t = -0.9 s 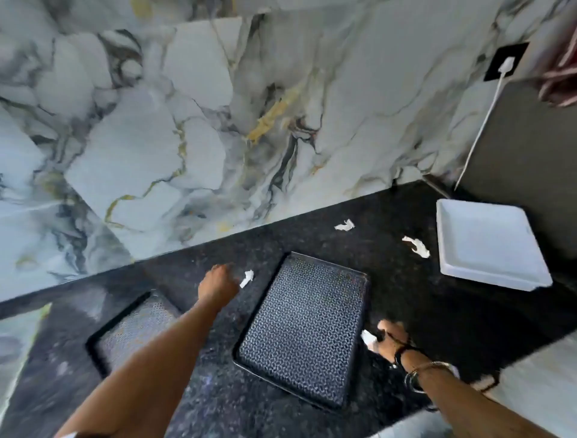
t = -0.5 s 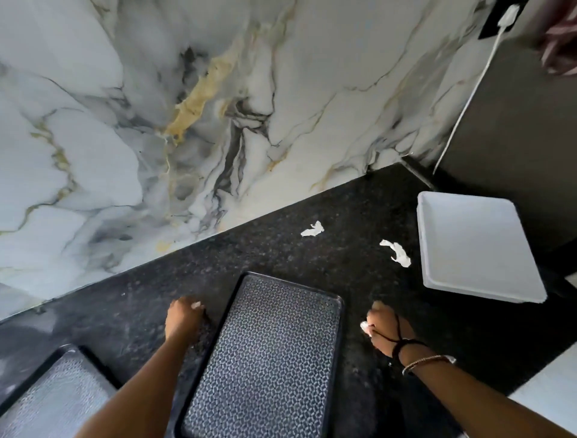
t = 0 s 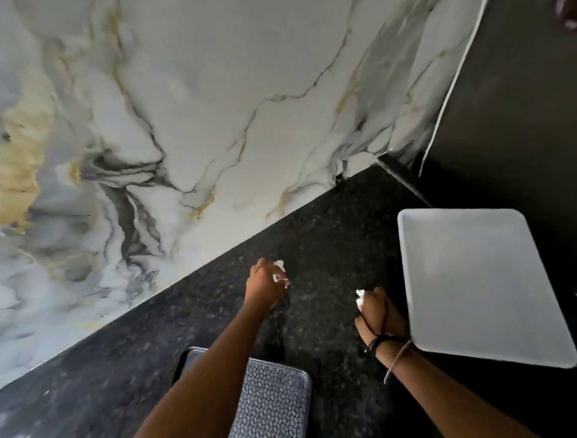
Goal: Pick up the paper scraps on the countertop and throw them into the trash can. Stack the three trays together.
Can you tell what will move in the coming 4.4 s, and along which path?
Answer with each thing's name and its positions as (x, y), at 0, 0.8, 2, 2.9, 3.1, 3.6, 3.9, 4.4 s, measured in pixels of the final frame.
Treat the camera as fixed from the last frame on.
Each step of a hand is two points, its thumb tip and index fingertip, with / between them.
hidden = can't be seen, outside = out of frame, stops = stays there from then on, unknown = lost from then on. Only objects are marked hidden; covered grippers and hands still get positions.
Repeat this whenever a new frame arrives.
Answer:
large black patterned tray: (266, 402) (266, 402) outside outside stops
white plastic tray: (482, 284) (482, 284) (482, 284) (462, 284) (341, 333) outside outside outside
left hand: (286, 282)/(284, 281) outside outside outside outside outside outside outside
right hand: (362, 306)/(367, 302) outside (289, 395)/(292, 371) (417, 344)/(421, 321) (403, 396)/(399, 385) outside outside outside

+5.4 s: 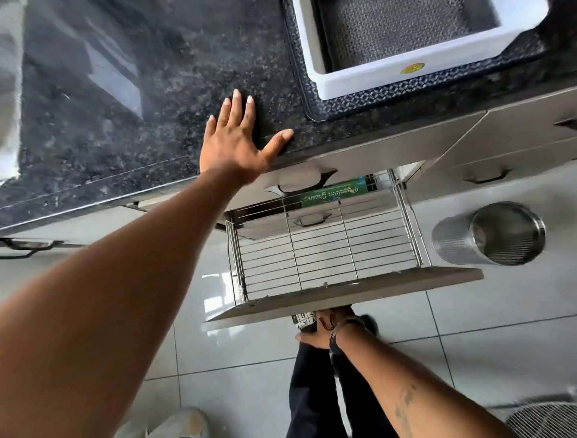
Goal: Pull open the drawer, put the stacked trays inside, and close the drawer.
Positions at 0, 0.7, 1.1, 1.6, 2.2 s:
large black patterned tray: (415, 88) (415, 88) (388, 134) (343, 338) (327, 287)
small black tray: (404, 27) (404, 27) (379, 42) (332, 279) (319, 240)
white plastic tray: (415, 45) (415, 45) (384, 35) (334, 281) (320, 242)
left hand: (287, 130)/(250, 97) (306, 36)/(279, 59) (252, 64)/(242, 104) (257, 309)/(254, 318) (277, 276)/(266, 273)
right hand: (294, 337)/(312, 305) outside (524, 21)/(528, 37) (410, 280)/(427, 301) (364, 266)/(381, 255)

